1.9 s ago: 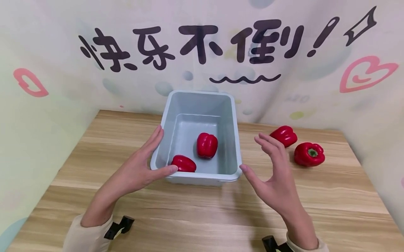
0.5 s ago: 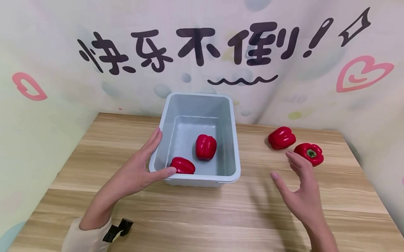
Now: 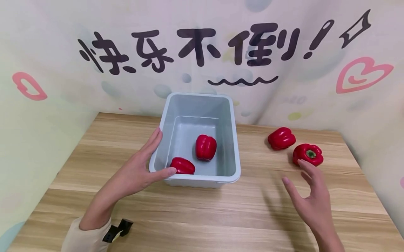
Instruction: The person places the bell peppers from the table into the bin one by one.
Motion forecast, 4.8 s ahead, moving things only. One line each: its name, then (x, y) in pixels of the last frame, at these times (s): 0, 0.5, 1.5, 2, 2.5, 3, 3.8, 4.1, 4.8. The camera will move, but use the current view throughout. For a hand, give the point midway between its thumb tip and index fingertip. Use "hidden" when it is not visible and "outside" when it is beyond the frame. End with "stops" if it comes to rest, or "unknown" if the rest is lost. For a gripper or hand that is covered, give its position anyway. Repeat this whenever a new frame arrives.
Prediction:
right hand: (290, 171) (305, 171) (315, 166) (316, 162) (312, 158) (309, 154) (305, 149) stops

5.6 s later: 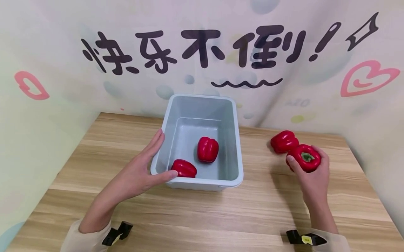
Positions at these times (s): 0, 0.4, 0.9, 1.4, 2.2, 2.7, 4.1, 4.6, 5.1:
red bell pepper with green stem: (304, 158) (296, 156) (294, 155) (292, 155) (284, 157) (280, 160) (262, 168) (257, 170) (252, 172)
right hand: (300, 151) (290, 150) (287, 150) (285, 151) (277, 152) (271, 155) (252, 165) (246, 166) (243, 170)

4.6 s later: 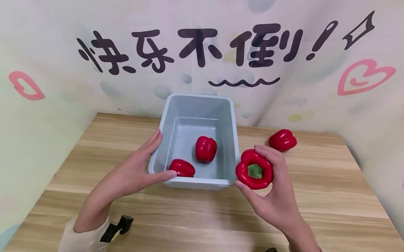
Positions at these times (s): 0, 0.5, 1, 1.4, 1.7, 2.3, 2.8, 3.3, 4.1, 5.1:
red bell pepper with green stem: (254, 169) (250, 172) (244, 173) (242, 174) (240, 173) (240, 170) (238, 169) (236, 167) (234, 167) (207, 163)
right hand: (243, 166) (241, 169) (236, 170) (233, 173) (231, 172) (229, 170) (226, 169) (225, 168) (223, 167) (222, 163)

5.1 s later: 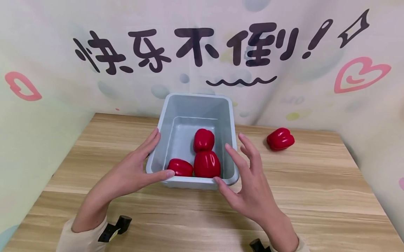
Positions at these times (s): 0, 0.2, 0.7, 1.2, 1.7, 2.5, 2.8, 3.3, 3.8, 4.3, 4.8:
right hand: (220, 162) (220, 162) (221, 161) (227, 159) (234, 156) (254, 149) (261, 150) (272, 154) (285, 151) (285, 145) (286, 141)

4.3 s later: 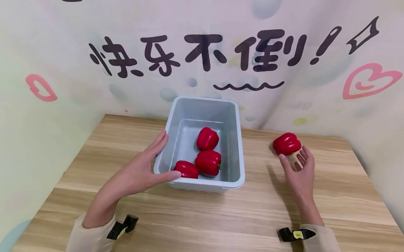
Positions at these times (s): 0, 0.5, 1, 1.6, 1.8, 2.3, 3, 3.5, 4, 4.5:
red bell pepper: (287, 144) (287, 144) (286, 144) (287, 143) (286, 143) (285, 142) (285, 143) (287, 146) (290, 148) (292, 150)
right hand: (292, 150) (293, 146) (292, 141) (286, 138) (285, 138) (283, 136) (283, 138) (285, 140) (287, 142) (288, 144)

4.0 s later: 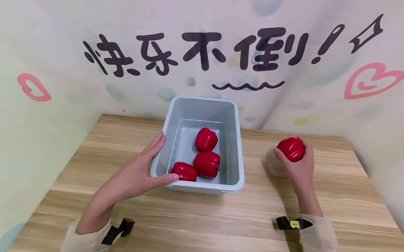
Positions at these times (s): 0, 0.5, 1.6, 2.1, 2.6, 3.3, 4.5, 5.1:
red bell pepper: (291, 150) (293, 152) (280, 159) (276, 162) (274, 164) (266, 172) (247, 178) (244, 177)
right hand: (287, 142) (288, 145) (273, 153) (269, 156) (267, 159) (256, 169) (236, 178) (232, 176)

